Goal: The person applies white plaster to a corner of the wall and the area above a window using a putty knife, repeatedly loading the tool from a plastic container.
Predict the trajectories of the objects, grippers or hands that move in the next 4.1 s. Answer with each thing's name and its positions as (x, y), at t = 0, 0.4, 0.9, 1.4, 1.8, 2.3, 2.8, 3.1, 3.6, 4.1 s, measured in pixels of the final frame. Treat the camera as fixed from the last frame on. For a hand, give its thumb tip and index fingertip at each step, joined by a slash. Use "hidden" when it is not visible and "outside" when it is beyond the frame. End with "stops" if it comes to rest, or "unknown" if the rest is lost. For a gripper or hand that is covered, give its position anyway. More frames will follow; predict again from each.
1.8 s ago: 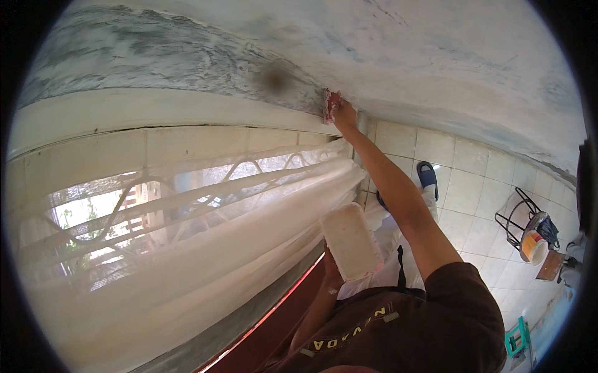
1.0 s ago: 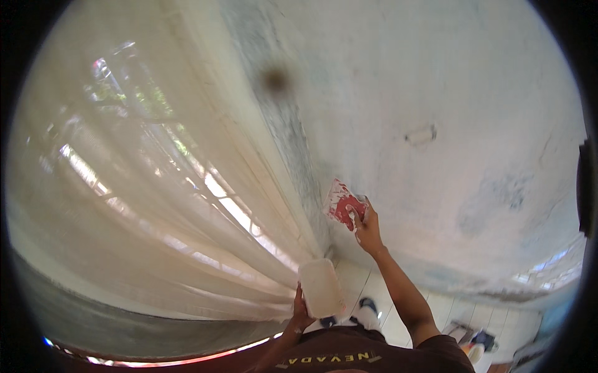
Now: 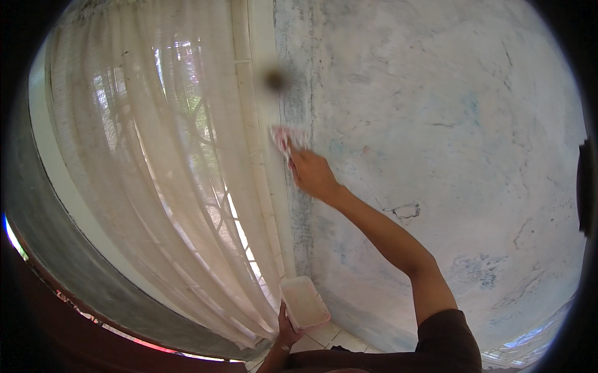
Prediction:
red putty knife: (288, 142) outside (298, 173) outside (314, 191) (351, 286) (329, 295) (321, 320) (364, 346) outside
rectangular plastic plaster container: (305, 303) (305, 303) (300, 297) (301, 294) (305, 284) (311, 290) (315, 310) (327, 325) (361, 344) (393, 372)
left hand: (283, 302)/(304, 296) (281, 302)/(299, 294) (278, 298)/(295, 290) (279, 292)/(297, 286) (280, 284)/(299, 278) (290, 285)/(311, 284) (299, 299)/(317, 302) (310, 311)/(330, 318) (346, 327)/(368, 334) (387, 359)/(402, 363)
right hand: (296, 159)/(293, 144) (321, 8)/outside (307, 176)/(307, 169) outside (322, 204)/(318, 194) (358, 284)/(364, 280) (332, 304)/(337, 298) (325, 327)/(333, 319) (363, 357)/(371, 350) outside

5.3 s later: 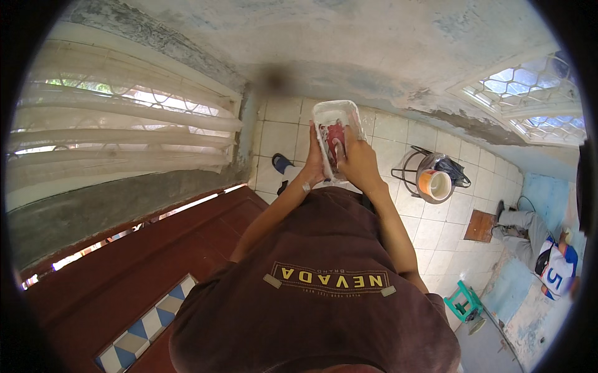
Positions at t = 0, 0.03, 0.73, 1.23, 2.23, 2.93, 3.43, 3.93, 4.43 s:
red putty knife: (335, 139) (335, 138) (334, 131) (349, 136) (320, 146) (328, 145) (336, 141) (339, 145) (340, 151)
rectangular plastic plaster container: (338, 138) (337, 138) (330, 139) (328, 145) (319, 143) (326, 140) (325, 142) (326, 149) (325, 149)
left hand: (307, 121)/(343, 122) (306, 122)/(344, 123) (301, 124)/(334, 121) (299, 129)/(333, 124) (290, 130)/(323, 123) (291, 127)/(326, 119) (296, 128)/(327, 121) (298, 133)/(326, 124) (296, 134)/(324, 127)
right hand: (340, 141)/(346, 130) (340, 142)/(347, 131) (339, 140)/(346, 126) (351, 153)/(358, 134) (326, 155)/(331, 145) (333, 151)/(342, 142) (340, 152)/(348, 142) (337, 159)/(346, 142) (344, 161)/(350, 148)

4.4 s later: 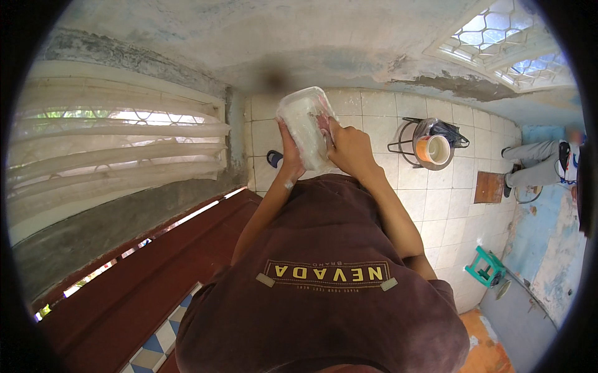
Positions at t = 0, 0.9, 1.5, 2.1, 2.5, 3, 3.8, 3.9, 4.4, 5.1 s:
red putty knife: (322, 125) (324, 117) (307, 128) (327, 105) (320, 102) stops
rectangular plastic plaster container: (309, 128) (310, 130) (314, 125) (320, 127) (325, 124) (325, 123) (322, 122) (322, 122) (327, 123) (327, 123)
left hand: (276, 119)/(305, 107) (277, 118)/(309, 106) (279, 116)/(308, 107) (285, 108)/(318, 101) (291, 105)/(321, 100) (292, 103)/(323, 99) (289, 103)/(322, 98) (289, 103)/(322, 98) stops
right hand: (329, 134)/(333, 120) (329, 133)/(335, 116) (316, 139)/(317, 121) (333, 120)/(333, 105) (325, 115)/(330, 108) stops

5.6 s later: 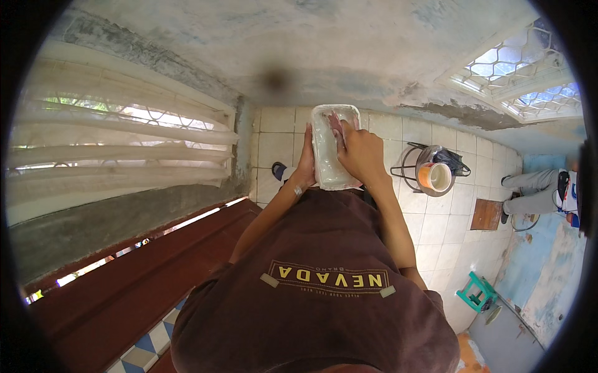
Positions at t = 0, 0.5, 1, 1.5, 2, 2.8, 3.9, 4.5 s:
red putty knife: (335, 126) (337, 130) (341, 134) (350, 130) (343, 137) (339, 141) (342, 134) (341, 133)
left hand: (307, 126)/(340, 125) (302, 126)/(337, 125) (307, 127)/(341, 128) (315, 130)/(344, 131) (313, 134)/(338, 131) (299, 132)/(327, 126) (303, 126)/(333, 122) (303, 125)/(333, 120)
right hand: (341, 138)/(344, 129) (341, 141)/(345, 133) (346, 145)/(351, 139) (356, 143)/(354, 130) (349, 146)/(347, 136) (343, 152)/(345, 144) (345, 142)/(347, 137) (345, 141)/(347, 137)

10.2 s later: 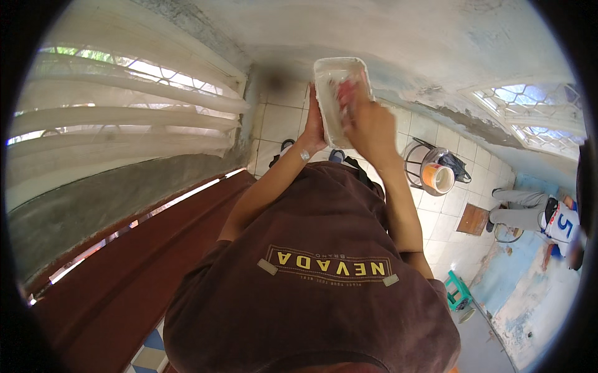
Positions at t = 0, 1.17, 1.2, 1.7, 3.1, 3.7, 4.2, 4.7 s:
red putty knife: (347, 96) (296, 95) (297, 93) (284, 106) (266, 100) (275, 93) (313, 92) (320, 76)
rectangular plastic plaster container: (343, 101) (287, 98) (289, 99) (288, 106) (277, 99) (284, 106) (282, 110) (294, 130)
left hand: (306, 84)/(345, 83) (257, 82)/(299, 80) (259, 82)/(301, 81) (260, 85)/(301, 90) (263, 86)/(287, 86) (277, 88)/(291, 92) (259, 88)/(289, 92) (273, 110)/(291, 112)
right hand: (349, 104)/(358, 94) (291, 99)/(299, 86) (291, 99)/(299, 84) (289, 108)/(299, 98) (269, 111)/(271, 103) (275, 104)/(276, 99) (326, 85)/(330, 81) (331, 71)/(331, 72)

